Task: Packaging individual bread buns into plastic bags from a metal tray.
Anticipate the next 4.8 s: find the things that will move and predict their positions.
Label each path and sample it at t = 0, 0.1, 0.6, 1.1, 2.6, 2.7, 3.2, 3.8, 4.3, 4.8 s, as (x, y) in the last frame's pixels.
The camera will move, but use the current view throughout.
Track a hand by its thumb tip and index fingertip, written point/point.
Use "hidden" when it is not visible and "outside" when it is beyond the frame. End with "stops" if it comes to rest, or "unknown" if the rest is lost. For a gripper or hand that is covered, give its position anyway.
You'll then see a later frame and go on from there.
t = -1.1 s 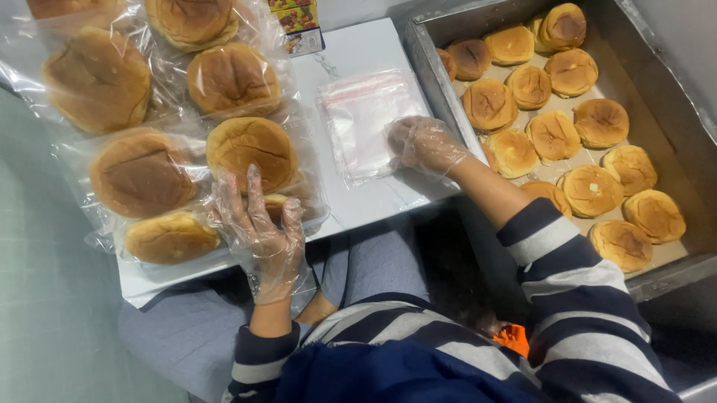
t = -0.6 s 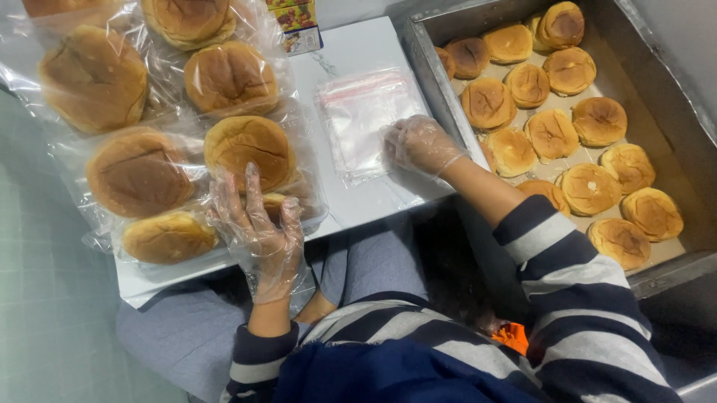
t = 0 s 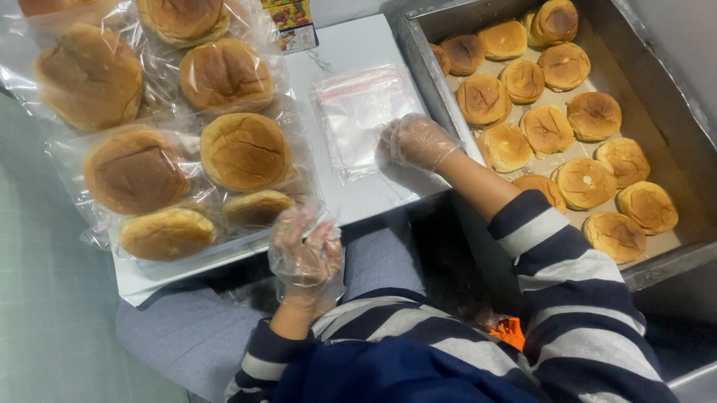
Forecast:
clear plastic bag: (363, 122) (363, 122) (363, 122) (363, 122) (363, 122) (363, 122) (363, 122) (369, 123) (431, 118) (450, 141)
left hand: (335, 234)/(333, 217) (350, 242)/(351, 224) (366, 188)/(343, 162) (364, 171)/(351, 148) (371, 183)/(357, 157) (371, 183)/(357, 157) (371, 182)/(355, 154) (372, 183)/(358, 159) (377, 183)/(347, 155) (395, 162)/(399, 157)
right hand: (395, 151)/(399, 144) (393, 152)/(398, 145) (385, 154)/(396, 144) (384, 162)/(391, 148) (375, 106)/(360, 82) (370, 101)/(364, 88) (398, 70)/(395, 77) (388, 89)/(384, 86) (433, 63)/(433, 61) (480, 143)/(486, 133)

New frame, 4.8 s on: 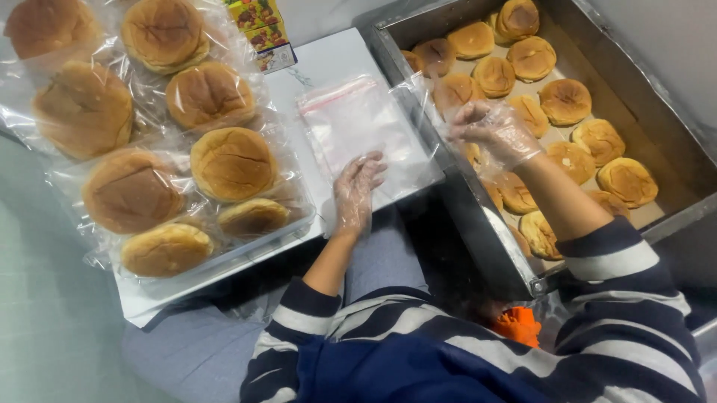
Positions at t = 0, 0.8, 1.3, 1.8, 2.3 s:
clear plastic bag: (420, 132) (402, 161) (405, 183) (406, 176) (412, 159)
left hand: (372, 158)/(377, 153) (361, 167)/(371, 159) (364, 179)/(373, 172) (367, 165)/(378, 160) (371, 155)/(380, 150)
right hand: (450, 132)/(454, 122) (447, 147)/(446, 143) (441, 159)/(446, 144) (440, 147)/(434, 147) (464, 144)/(448, 141)

